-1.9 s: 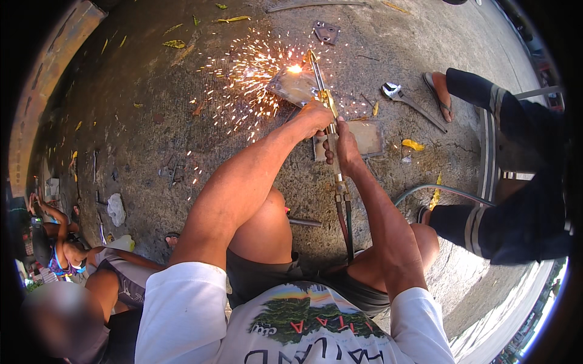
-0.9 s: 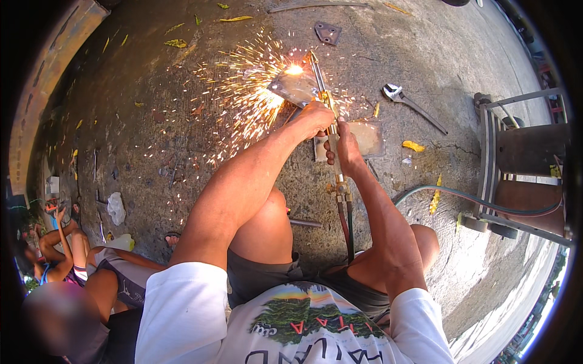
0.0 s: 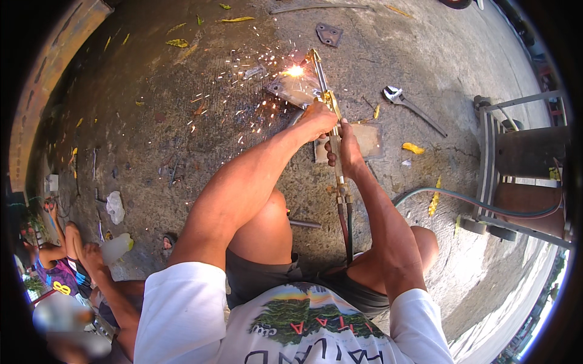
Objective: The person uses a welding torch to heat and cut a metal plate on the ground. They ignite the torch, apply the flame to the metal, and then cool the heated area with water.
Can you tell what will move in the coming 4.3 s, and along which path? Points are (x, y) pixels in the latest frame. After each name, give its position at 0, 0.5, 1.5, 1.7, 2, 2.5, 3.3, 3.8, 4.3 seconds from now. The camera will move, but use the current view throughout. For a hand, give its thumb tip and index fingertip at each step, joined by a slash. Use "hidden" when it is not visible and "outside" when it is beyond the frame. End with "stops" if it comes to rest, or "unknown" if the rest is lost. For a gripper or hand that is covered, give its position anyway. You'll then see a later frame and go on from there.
brass cutting torch: (334, 123) (396, 105) (322, 128) (290, 128) (271, 140) (287, 134) (286, 131) stops
adjustable wrench: (412, 107) (412, 107) (412, 107) (412, 107) (409, 109) (385, 101) (326, 102) (323, 106) (323, 107)
left hand: (333, 115)/(330, 122) (349, 69)/(341, 76) (323, 126)/(329, 128) (295, 135)/(299, 137) (281, 151)/(283, 150) (296, 147)/(299, 147) (294, 152)/(300, 151) stops
right hand: (344, 119)/(328, 136) (415, 102)/(387, 108) (345, 153)/(336, 144) (400, 115)/(406, 105) (410, 119)/(417, 112) (390, 119)/(393, 115) (334, 117)/(338, 106) (331, 119)/(336, 110) (328, 121)/(337, 108)

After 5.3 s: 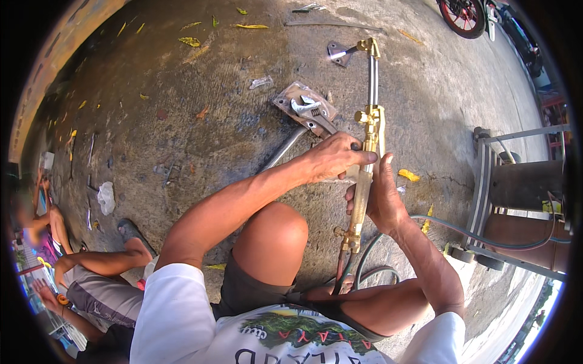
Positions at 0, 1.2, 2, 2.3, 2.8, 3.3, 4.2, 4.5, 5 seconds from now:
brass cutting torch: (371, 146) (332, 142) (327, 144) stops
left hand: (377, 159)/(367, 165) (335, 141)/(331, 146) (328, 143)/(327, 148) stops
right hand: (392, 153)/(351, 165) (344, 145)/(326, 162) (338, 147)/(321, 164) stops

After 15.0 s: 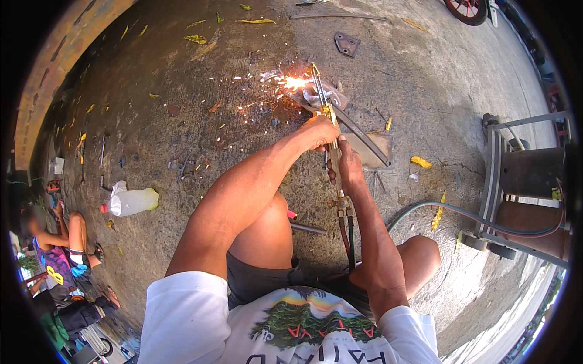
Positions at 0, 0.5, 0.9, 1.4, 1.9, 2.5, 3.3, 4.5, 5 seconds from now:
brass cutting torch: (332, 134) (332, 134) (332, 134) (331, 134) (330, 134) (329, 135) (327, 135) (328, 138) (371, 133)
left hand: (335, 134)/(333, 138) (334, 134)/(332, 138) (333, 133)/(332, 137) (334, 134)/(330, 138) (332, 134)/(330, 138) (331, 134)/(330, 138) (331, 134)/(328, 139) (330, 136)/(328, 141) (370, 135)/(359, 138)
right hand: (343, 137)/(330, 155) (343, 138)/(330, 155) (342, 137)/(330, 155) (341, 137)/(329, 156) (341, 137)/(328, 155) (339, 137)/(328, 155) (338, 137)/(327, 156) (343, 137)/(322, 150) (383, 139)/(358, 146)

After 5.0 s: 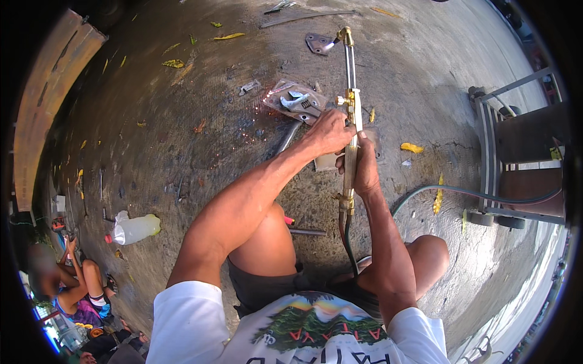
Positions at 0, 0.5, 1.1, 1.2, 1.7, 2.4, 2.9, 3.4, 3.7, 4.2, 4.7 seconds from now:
brass cutting torch: (353, 127) (348, 161) (325, 165) stops
left hand: (351, 130)/(341, 135) (346, 166)/(336, 169) (325, 166)/(320, 167) stops
right hand: (365, 131)/(343, 143) (357, 169)/(333, 175) (335, 169)/(312, 182) stops

